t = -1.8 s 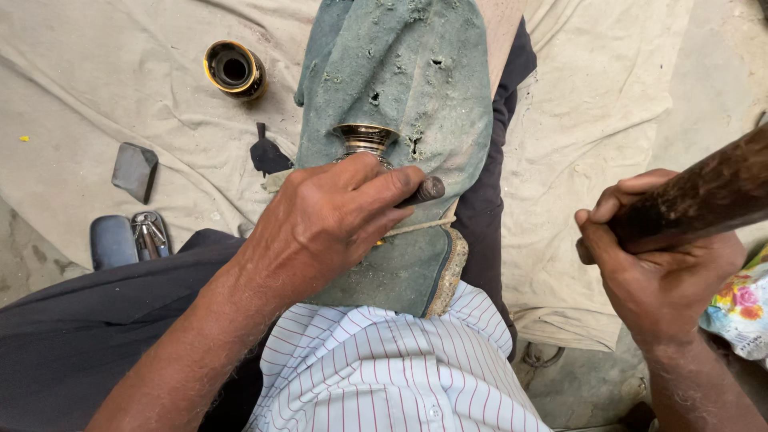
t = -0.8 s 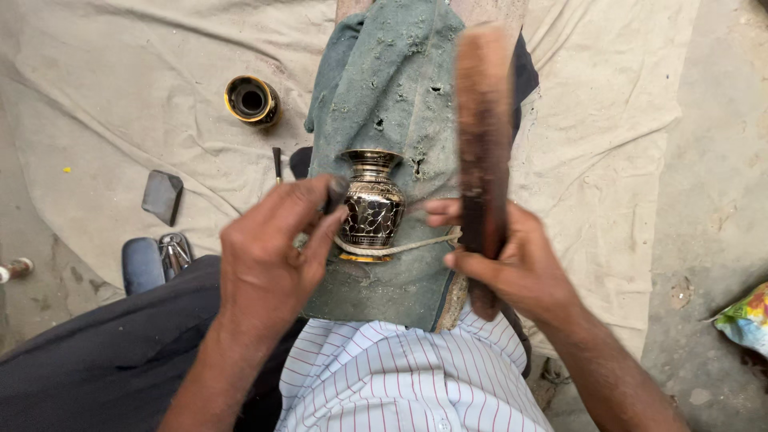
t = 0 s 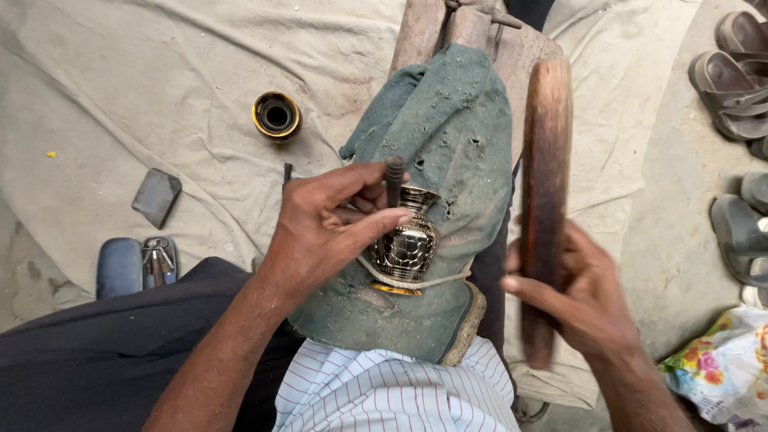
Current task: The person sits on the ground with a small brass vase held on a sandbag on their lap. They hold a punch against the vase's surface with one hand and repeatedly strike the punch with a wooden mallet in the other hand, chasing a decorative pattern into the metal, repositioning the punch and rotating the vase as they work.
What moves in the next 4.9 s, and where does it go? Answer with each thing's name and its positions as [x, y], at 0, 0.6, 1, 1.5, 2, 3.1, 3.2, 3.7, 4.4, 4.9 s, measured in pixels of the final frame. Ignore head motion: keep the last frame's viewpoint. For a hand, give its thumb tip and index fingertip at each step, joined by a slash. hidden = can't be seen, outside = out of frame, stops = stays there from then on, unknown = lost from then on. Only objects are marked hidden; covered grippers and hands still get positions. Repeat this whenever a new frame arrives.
wooden mallet stick: [546, 210] [560, 145] [547, 185] [546, 177] [549, 182] [631, 155] [544, 166] [532, 184] [550, 184] [649, 142]
dark metal punch: [394, 190] [414, 188] [416, 195] [417, 195] [419, 198] [447, 204] [444, 200] [444, 201] [441, 207] [442, 208]
left hand: [401, 219]/[393, 173] [421, 215]/[415, 160] [422, 220]/[412, 171] [423, 227]/[416, 179] [423, 227]/[418, 181] [447, 229]/[445, 185] [445, 228]/[442, 183] [444, 226]/[442, 186] [444, 234]/[439, 194] [444, 234]/[441, 195]
right hand: [509, 284]/[520, 230] [589, 216]/[605, 141] [607, 215]/[568, 155] [594, 223]/[580, 161] [595, 227]/[593, 179] [585, 241]/[591, 198] [599, 217]/[597, 188] [600, 224]/[578, 192] [617, 230]/[601, 196] [603, 212]/[592, 184]

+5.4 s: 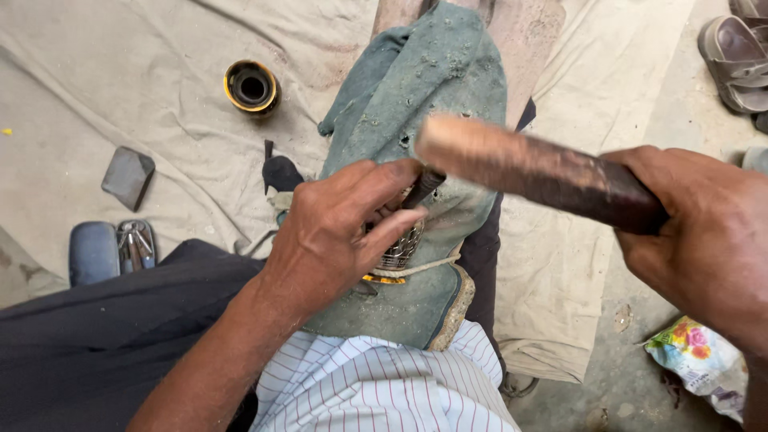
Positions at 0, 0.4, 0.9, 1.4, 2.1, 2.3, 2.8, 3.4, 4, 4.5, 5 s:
wooden mallet stick: [542, 172] [638, 119] [546, 192] [639, 126] [579, 169] [652, 156] [558, 171] [543, 182] [571, 156] [635, 139] [590, 155]
dark metal punch: [420, 192] [421, 190] [415, 196] [421, 193] [421, 191] [421, 190] [417, 187] [414, 197] [453, 170] [459, 185] [460, 184]
left hand: [422, 216]/[415, 167] [418, 219]/[418, 172] [418, 222]/[423, 171] [416, 224]/[429, 179] [414, 218]/[426, 175] [413, 219]/[424, 175] [410, 219]/[422, 171] [415, 221]/[422, 177] [448, 209]/[451, 172] [451, 215]/[456, 178] [451, 216]/[460, 177]
right hand: [616, 217]/[601, 174] [606, 201]/[621, 172] [606, 229]/[595, 188] [577, 205]/[584, 171] [603, 212]/[604, 183] [610, 211]/[616, 201] [610, 217]/[609, 175] [597, 240]/[592, 191] [574, 232]/[588, 194] [598, 209]/[614, 167] [588, 227]/[601, 192]

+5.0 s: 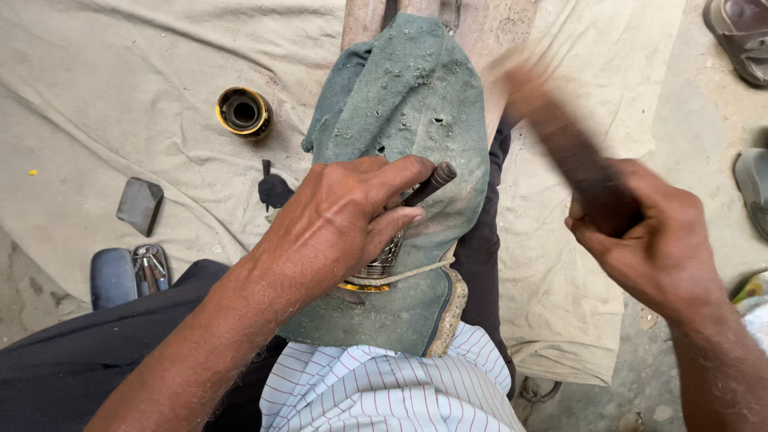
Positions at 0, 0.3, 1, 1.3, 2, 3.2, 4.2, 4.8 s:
wooden mallet stick: [570, 146] [670, 140] [653, 238] [535, 176] [448, 178] [649, 191] [662, 181] [547, 160]
dark metal punch: [426, 187] [427, 191] [371, 226] [373, 227] [381, 226] [387, 231] [374, 235] [373, 232]
left hand: [420, 221]/[425, 180] [420, 223]/[433, 176] [380, 257]/[368, 210] [379, 257]/[369, 212] [379, 256]/[376, 214] [376, 255]/[383, 209] [365, 259]/[373, 214] [367, 263]/[374, 214]
right hand: [576, 221]/[584, 183] [582, 225]/[597, 186] [558, 294]/[592, 215] [565, 284]/[566, 194] [515, 255]/[501, 169] [656, 217]/[624, 237] [544, 281]/[563, 203] [510, 267]/[530, 219]

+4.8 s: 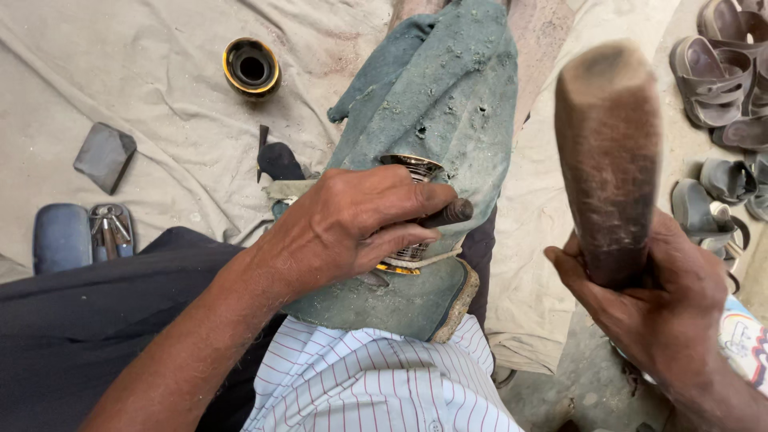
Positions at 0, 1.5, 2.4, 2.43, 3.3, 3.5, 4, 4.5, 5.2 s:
wooden mallet stick: [610, 168] [500, 222] [613, 195] [644, 199] [522, 252] [540, 246] [525, 250] [565, 219] [513, 240]
dark metal punch: [443, 216] [350, 192] [439, 213] [442, 212] [466, 231] [467, 230] [461, 231] [459, 222] [453, 225]
left hand: [433, 245]/[447, 199] [362, 221]/[357, 176] [441, 241]/[442, 192] [441, 241]/[444, 190] [451, 250]/[477, 205] [455, 250]/[475, 206] [453, 246]/[473, 211] [445, 247]/[464, 212] [443, 240]/[461, 207]
right hand: [557, 260]/[586, 218] [456, 280]/[462, 229] [536, 278]/[567, 234] [534, 281]/[561, 237] [554, 298]/[571, 269] [561, 297]/[573, 278] [553, 292]/[570, 270] [542, 286]/[560, 259] [545, 287]/[556, 273]

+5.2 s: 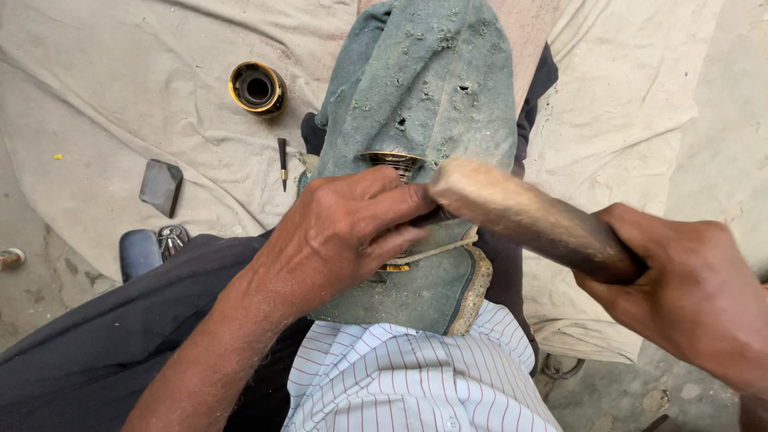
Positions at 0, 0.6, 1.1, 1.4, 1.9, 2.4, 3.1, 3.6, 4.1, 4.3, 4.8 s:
wooden mallet stick: [536, 221] [669, 169] [605, 182] [721, 182] [693, 129] [580, 169] [715, 154] [751, 126] [538, 101] [513, 94] [495, 107]
dark metal punch: [430, 215] [436, 208] [423, 201] [423, 191] [433, 197] [434, 201] [424, 205] [407, 175] [384, 163] stops
left hand: [423, 232]/[435, 195] [424, 234]/[440, 196] [423, 229]/[434, 183] [421, 221]/[420, 174] [420, 228]/[433, 181] [418, 232]/[431, 189] [413, 230]/[427, 185] [415, 212]/[407, 156] [401, 191]/[377, 142] [404, 192]/[380, 142] [404, 192]/[383, 148]
right hand: [578, 272]/[592, 254] [576, 260]/[609, 236] [589, 256]/[608, 240] [642, 225]/[677, 161] [626, 220]/[641, 187] [615, 224]/[624, 187] [620, 233]/[618, 191] [625, 206]/[649, 189] [647, 149]/[647, 96] [640, 136]/[632, 74] [628, 134]/[596, 72]

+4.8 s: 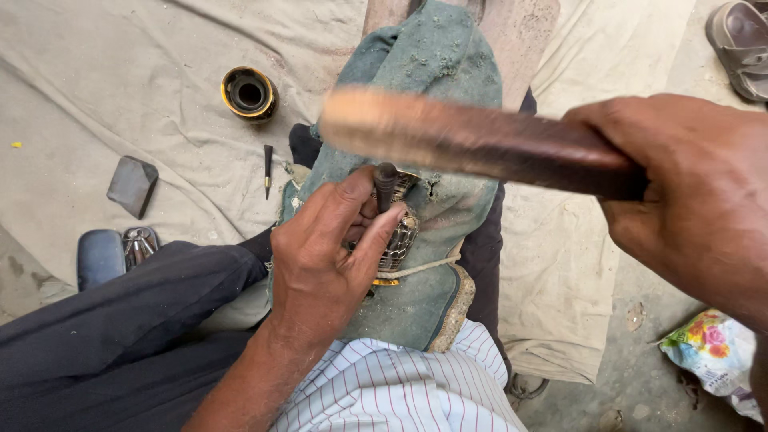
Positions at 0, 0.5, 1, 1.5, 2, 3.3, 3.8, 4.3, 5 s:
wooden mallet stick: [486, 142] [487, 127] [551, 92] [571, 102] [493, 163] [456, 134] [459, 148] [590, 168] [625, 173]
dark metal punch: [384, 190] [389, 191] [392, 195] [392, 196] [393, 198] [397, 199] [403, 210] [424, 196] [430, 203]
left hand: [398, 214]/[382, 171] [401, 217]/[382, 178] [404, 219]/[388, 179] [400, 219]/[385, 175] [404, 218]/[388, 175] [400, 227]/[385, 182] [411, 229]/[400, 191] [423, 228]/[418, 192] [424, 232]/[429, 194]
right hand: [602, 176]/[577, 120] [586, 171]/[579, 123] [600, 179]/[600, 145] [587, 179]/[576, 133] [609, 204]/[590, 163] [568, 189]/[555, 132] [562, 197]/[565, 161] [621, 235]/[635, 200] [617, 246]/[623, 207]

